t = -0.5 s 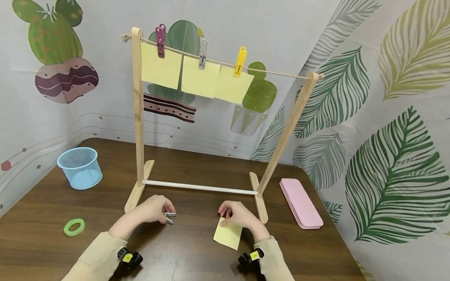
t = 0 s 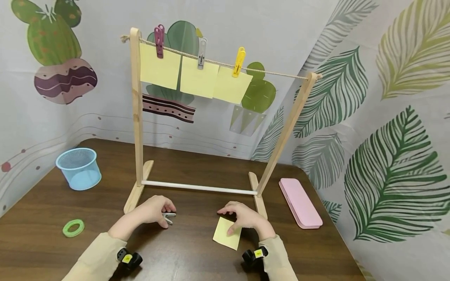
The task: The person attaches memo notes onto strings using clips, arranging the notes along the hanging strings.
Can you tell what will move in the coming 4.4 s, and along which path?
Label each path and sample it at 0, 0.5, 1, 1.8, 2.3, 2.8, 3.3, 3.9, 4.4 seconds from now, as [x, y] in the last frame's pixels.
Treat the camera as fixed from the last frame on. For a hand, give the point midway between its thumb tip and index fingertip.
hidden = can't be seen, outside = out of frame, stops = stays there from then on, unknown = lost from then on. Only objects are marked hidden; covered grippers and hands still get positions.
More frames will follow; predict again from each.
yellow memo note: [227, 233] [227, 231] [228, 231] [229, 233] [231, 226] [233, 212] [243, 179] [258, 139] [262, 110]
gray plastic clip: [169, 217] [169, 217] [169, 217] [170, 216] [175, 214] [187, 200] [207, 173] [235, 125] [269, 86]
left hand: [171, 222] [171, 223] [172, 223] [172, 225] [178, 221] [191, 205] [212, 177] [246, 129] [278, 88]
right hand: [222, 225] [224, 225] [225, 224] [229, 231] [231, 224] [234, 208] [245, 178] [261, 135] [266, 104]

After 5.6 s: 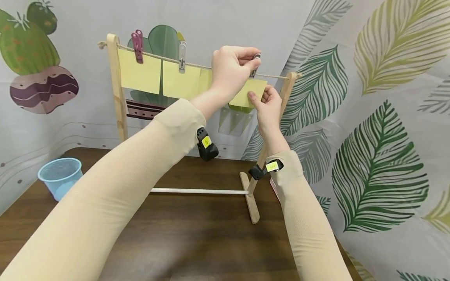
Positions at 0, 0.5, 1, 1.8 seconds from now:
left hand: [262, 54] [259, 56] [257, 57] [255, 62]

